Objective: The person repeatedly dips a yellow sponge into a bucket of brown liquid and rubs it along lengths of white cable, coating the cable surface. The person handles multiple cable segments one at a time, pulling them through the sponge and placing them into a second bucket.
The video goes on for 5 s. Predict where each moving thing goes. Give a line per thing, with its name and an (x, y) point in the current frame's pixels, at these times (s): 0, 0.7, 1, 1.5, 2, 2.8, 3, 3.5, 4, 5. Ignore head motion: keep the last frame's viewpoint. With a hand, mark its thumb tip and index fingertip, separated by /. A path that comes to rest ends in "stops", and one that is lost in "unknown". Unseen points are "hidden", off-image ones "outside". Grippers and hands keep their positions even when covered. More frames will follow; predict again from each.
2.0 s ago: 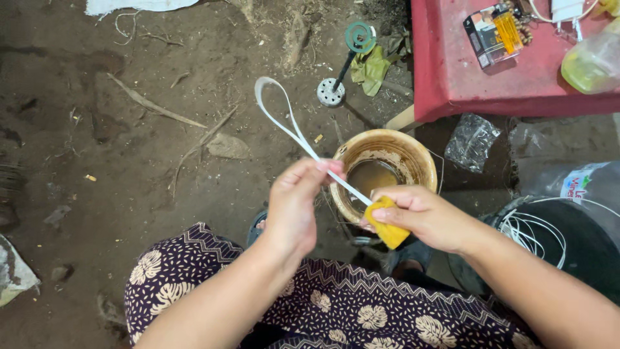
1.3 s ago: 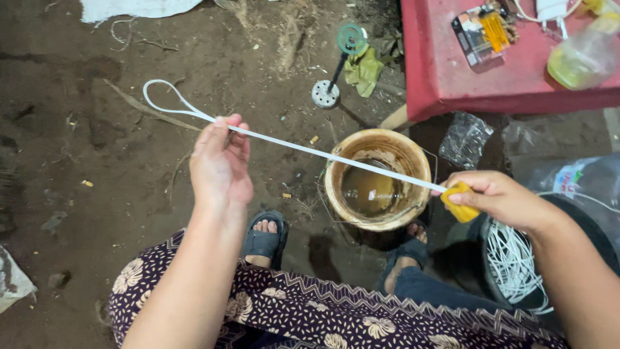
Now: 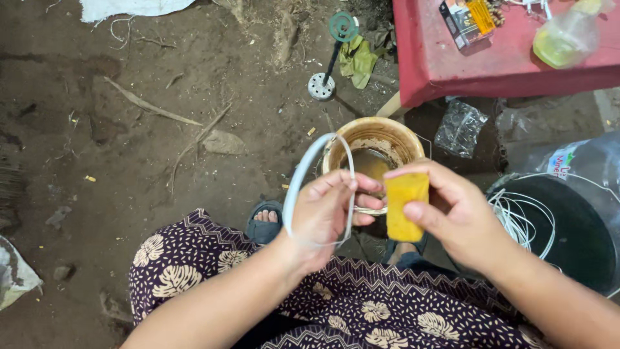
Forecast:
yellow sponge: (406, 206) (387, 239) (372, 208) (431, 189) (502, 156) (531, 166) (487, 172) outside (574, 232) (470, 229)
white cable segment: (310, 157) (305, 162) (336, 170) (302, 128) (280, 75) (354, 39) (438, 98) (580, 211) (493, 209) (449, 220)
left hand: (352, 177)/(367, 183) (330, 158)/(350, 162) (355, 169)/(375, 174) (290, 121)/(297, 124) (211, 49)/(213, 45) (354, 51)/(374, 57) (469, 106)/(493, 101) (401, 220)/(399, 238) (373, 213)/(372, 222) (440, 222)/(433, 221)
right hand: (404, 208)/(391, 180) (379, 260)/(371, 213) (363, 213)/(367, 173) (427, 190)/(420, 179) (501, 156)/(493, 144) (530, 181)/(543, 141) (463, 191)/(497, 138) outside (576, 224)/(585, 220) (471, 232)/(471, 223)

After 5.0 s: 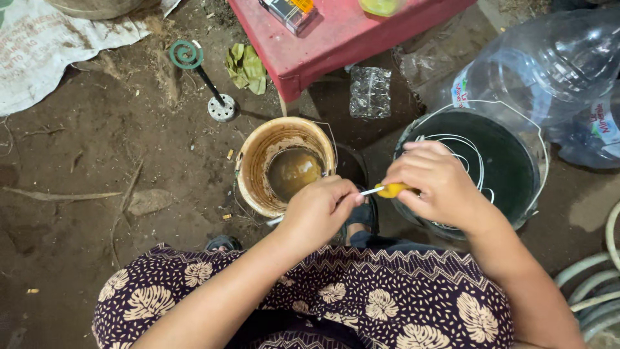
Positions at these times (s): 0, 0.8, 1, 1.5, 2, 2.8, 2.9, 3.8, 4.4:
yellow sponge: (393, 190) (457, 167) (465, 163) (471, 160) (438, 173) (355, 202) (359, 204) (473, 163) hidden
white cable segment: (371, 191) (385, 196) (387, 195) (383, 192) (375, 178) (346, 201) (351, 203) (370, 157) (357, 143)
left hand: (361, 197)/(357, 198) (319, 234)/(310, 239) (321, 232)/(312, 237) (336, 214)/(336, 221) (333, 206)/(333, 184) (344, 207)/(344, 205) (346, 210)/(345, 209) (270, 163)/(273, 173) (278, 168)/(276, 168)
right hand: (397, 192)/(391, 185) (457, 169)/(459, 162) (462, 164)/(466, 156) (473, 168)/(470, 142) (433, 176)/(428, 164) (364, 210)/(350, 188) (364, 205)/(357, 193) (470, 157)/(477, 158) (537, 146)/(540, 118)

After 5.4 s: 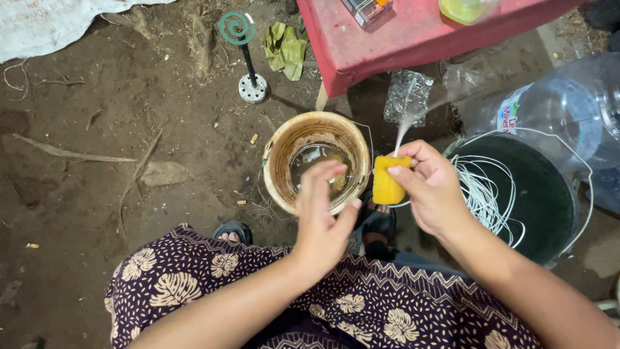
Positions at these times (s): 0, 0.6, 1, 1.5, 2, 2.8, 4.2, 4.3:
yellow sponge: (389, 179) (397, 172) (473, 144) (467, 169) (380, 213) (480, 203) (500, 229) (501, 238)
white cable segment: (400, 139) (383, 208) (412, 211) (358, 207) (319, 175) (330, 149) (499, 202) (480, 215)
left hand: (353, 201)/(341, 171) (374, 227)/(370, 229) (377, 257)/(373, 258) (358, 211)/(360, 211) (351, 189)/(348, 183) (278, 127)/(272, 127) (439, 247)/(466, 228) (440, 247)/(452, 223)
right hand: (393, 168)/(395, 158) (402, 160)/(408, 154) (491, 130)/(493, 128) (486, 163)/(477, 149) (376, 209)/(374, 195) (484, 198)/(487, 194) (502, 218)/(513, 217) (491, 226)/(521, 219)

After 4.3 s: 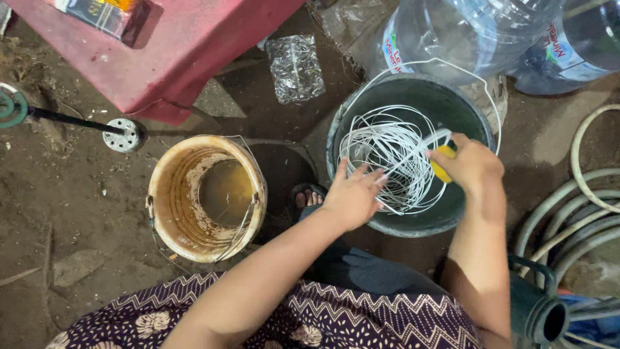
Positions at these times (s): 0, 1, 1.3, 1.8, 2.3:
yellow sponge: (443, 163) (432, 176) (391, 193) (394, 117) (242, 64)
left hand: (381, 205)/(386, 175) (339, 176)/(341, 151) (276, 230)/(278, 202) (186, 299)/(186, 264) (202, 286)/(198, 253)
right hand: (429, 157)/(455, 135) (419, 172)/(421, 158) (388, 196)/(383, 183) (383, 105)/(377, 95) (226, 67)/(235, 41)

